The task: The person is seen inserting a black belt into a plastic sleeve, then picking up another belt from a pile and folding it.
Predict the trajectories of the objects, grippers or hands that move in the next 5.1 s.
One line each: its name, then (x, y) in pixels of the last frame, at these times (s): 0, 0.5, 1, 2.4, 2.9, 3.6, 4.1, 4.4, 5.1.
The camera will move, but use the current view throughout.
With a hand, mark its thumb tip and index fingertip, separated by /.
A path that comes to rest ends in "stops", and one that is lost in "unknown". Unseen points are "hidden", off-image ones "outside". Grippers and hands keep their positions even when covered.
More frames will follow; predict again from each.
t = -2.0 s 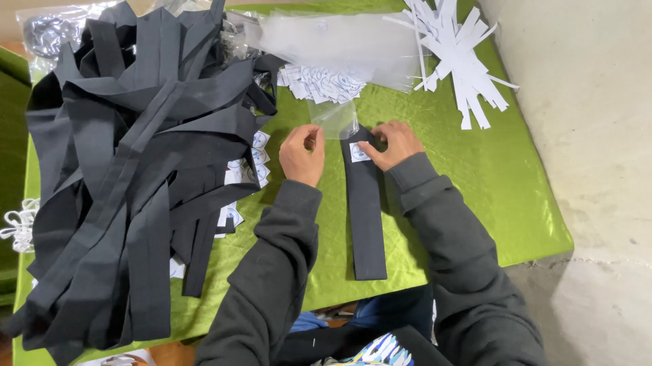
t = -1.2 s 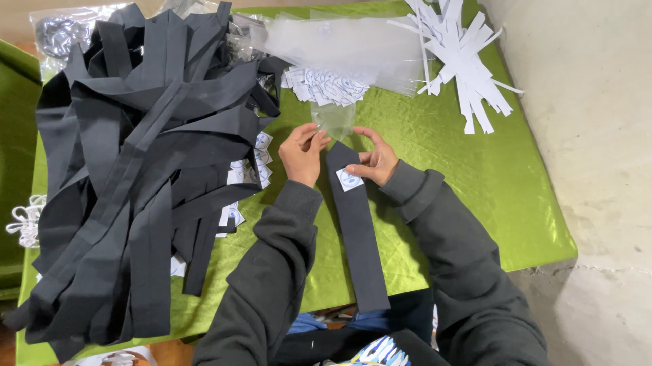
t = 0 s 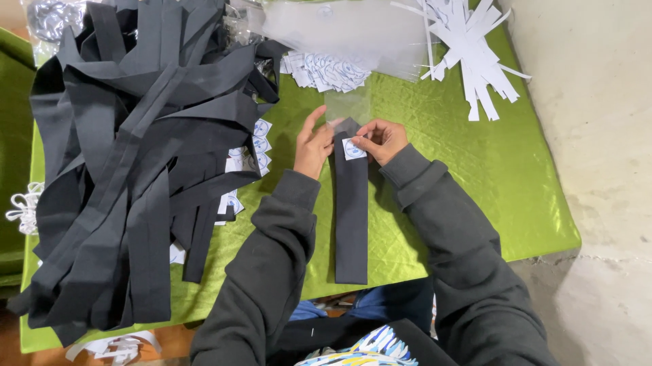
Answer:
folded black tie with white label: (351, 203) (351, 201) (351, 201) (352, 197) (352, 186) (357, 170) stops
clear plastic sleeve: (347, 107) (343, 109) (343, 110) (344, 110) (349, 129) (358, 165) stops
left hand: (331, 130)/(324, 106) (343, 136)/(328, 104) (340, 135)/(330, 108) (339, 136)/(318, 111) (342, 155)/(331, 137) (349, 224)/(340, 199) (356, 246)/(339, 205) (335, 239)/(322, 208) (348, 265)/(349, 243)
right hand: (353, 138)/(358, 132) (354, 136)/(364, 121) (357, 178)/(363, 156) (339, 268)/(341, 233) (358, 266)/(355, 253) (362, 244)/(369, 250) (369, 241)/(367, 240) (358, 248)/(355, 248) (348, 228)/(331, 210)

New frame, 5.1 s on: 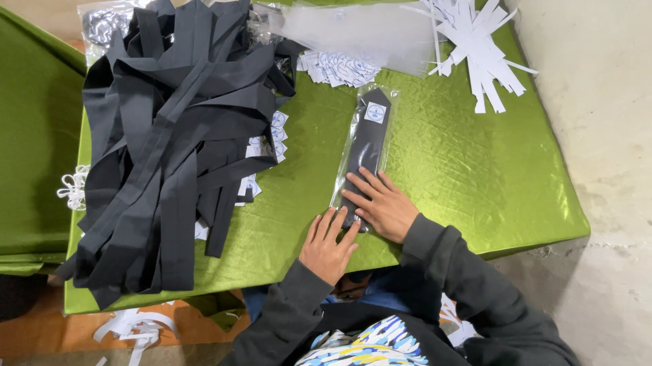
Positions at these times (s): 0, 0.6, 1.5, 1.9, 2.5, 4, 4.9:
left hand: (357, 244)/(358, 223) (356, 242)/(357, 222) (338, 224)/(349, 220) (326, 231)/(346, 223) (366, 254)/(364, 222) (374, 264)/(363, 224) (373, 260)/(359, 228)
right hand: (357, 210)/(341, 192) (354, 156)/(346, 130) (382, 104)/(381, 92) (391, 98)/(390, 95) (374, 132)/(371, 125) (357, 132)/(356, 106) (326, 237)/(308, 214)

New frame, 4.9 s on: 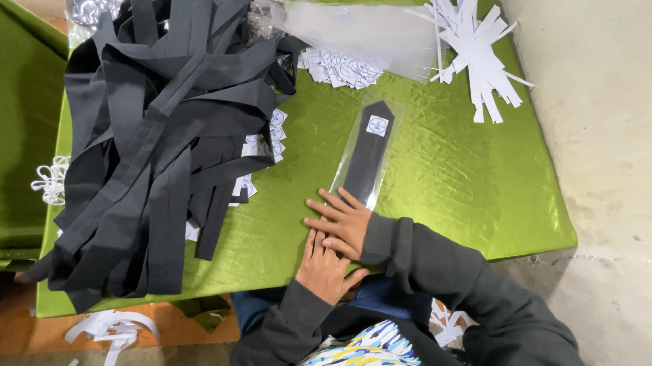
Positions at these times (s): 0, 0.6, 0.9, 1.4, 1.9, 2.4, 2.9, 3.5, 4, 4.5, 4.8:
folded black tie with white label: (366, 167) (366, 167) (366, 167) (365, 169) (364, 156) (406, 120) (358, 163) (351, 162) (361, 152) (351, 153) (353, 159)
clear plastic sleeve: (365, 165) (365, 165) (365, 165) (362, 166) (365, 153) (402, 123) (358, 167) (352, 165) (364, 155) (353, 157) (353, 165)
left hand: (370, 269)/(356, 235) (369, 270)/(361, 234) (370, 270)/(362, 233) (357, 258)/(362, 233) (314, 210)/(329, 205) (327, 163)/(348, 133) (348, 135)/(346, 129) (340, 131)/(336, 119) (345, 137)/(351, 122) (346, 135)/(339, 121) (344, 133)/(339, 122)
right hand: (323, 244)/(304, 219) (343, 161)/(333, 136) (356, 136)/(347, 111) (373, 108)/(375, 89) (342, 248)/(312, 191) (390, 125)/(381, 135) (366, 121)/(363, 139) (355, 125)/(366, 104) (358, 133)/(362, 104) (355, 128)/(359, 113) (366, 119)/(357, 125)

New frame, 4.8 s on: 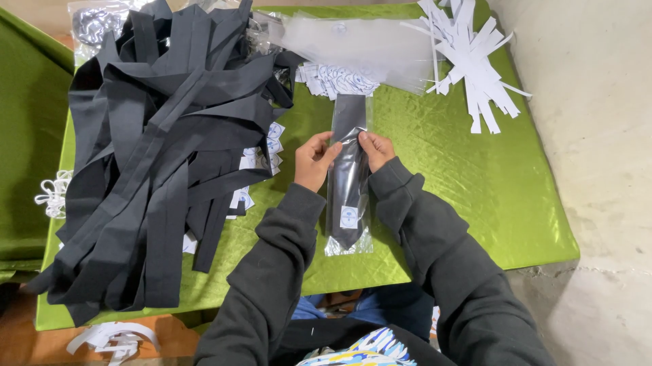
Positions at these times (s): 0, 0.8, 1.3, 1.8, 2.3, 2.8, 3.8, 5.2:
folded black tie with white label: (348, 171) (351, 181) (351, 188) (356, 203) (352, 207) (345, 202) (484, 153) (484, 153)
clear plastic sleeve: (348, 176) (352, 185) (352, 193) (358, 209) (355, 213) (348, 207) (488, 160) (488, 160)
left hand: (338, 145)/(334, 134) (339, 149)/(338, 147) (329, 139)/(333, 156) (343, 149)/(345, 155) (341, 144)/(343, 139) (311, 135)/(315, 128) (346, 211)/(344, 197) (137, 140)/(107, 131)
right hand: (362, 130)/(353, 137) (341, 144)/(347, 143) (344, 139)/(346, 141) (345, 139)/(352, 136) (354, 137)/(353, 122) (343, 153)/(344, 132) (538, 133)/(545, 113) (422, 193)/(426, 173)

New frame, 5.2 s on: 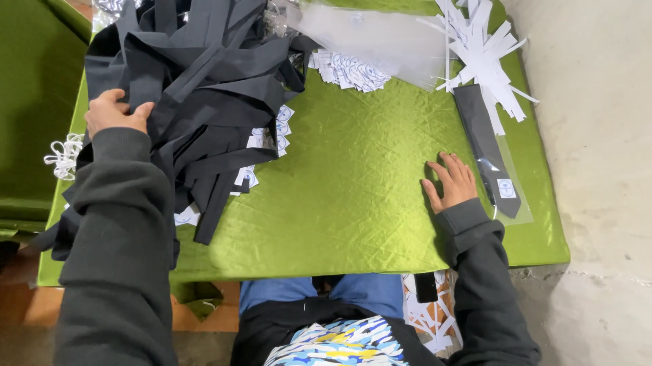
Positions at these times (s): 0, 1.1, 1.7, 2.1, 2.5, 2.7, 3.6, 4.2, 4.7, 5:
long black tie: (143, 89) (300, 173) (271, 150) (298, 152) (316, 133) (308, 133) (299, 139) stops
left hand: (151, 105)/(123, 93) (309, 201)/(314, 184) (197, 152)/(152, 132) (378, 207)/(385, 195) (360, 133)/(360, 131) (359, 135)/(351, 123) (343, 132)/(345, 134) (368, 154)/(361, 146) (367, 148)/(361, 141) (365, 147)/(358, 141)
right hand: (425, 182)/(431, 163) (316, 211)/(314, 174) (398, 156)/(396, 125) (412, 137)/(418, 112) (421, 137)/(420, 112) (417, 145)/(400, 112) (401, 132)/(394, 147) (376, 163)/(378, 159) (379, 156)/(382, 156) (388, 146)/(385, 160)

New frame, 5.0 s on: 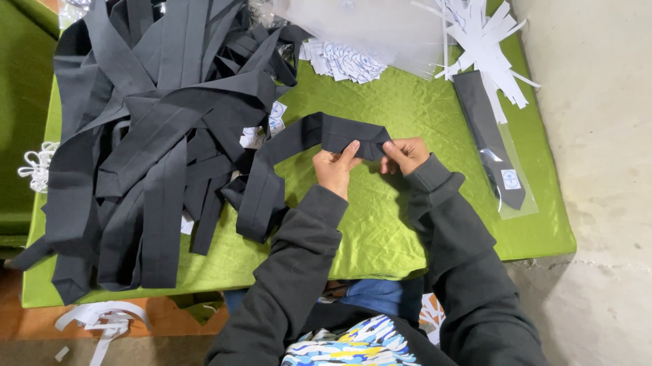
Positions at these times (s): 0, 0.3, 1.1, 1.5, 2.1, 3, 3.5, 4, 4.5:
long black tie: (290, 139) (290, 140) (288, 140) (289, 139) (299, 138) (296, 131) (299, 132) (303, 135) (307, 135)
left hand: (361, 144)/(353, 138) (358, 144)/(350, 138) (351, 135)/(343, 130) (358, 138)/(350, 132) (369, 153)/(365, 146) (373, 145)/(361, 125) (380, 151)/(368, 130) (377, 147)/(359, 121) (377, 144)/(364, 128)
right hand: (385, 142)/(383, 156) (393, 132)/(385, 155) (395, 135)/(392, 143) (384, 142)/(382, 150) (378, 151)/(383, 151) (371, 164)/(373, 138) (380, 153)/(375, 139) (384, 140)/(391, 164) (378, 147)/(386, 167)

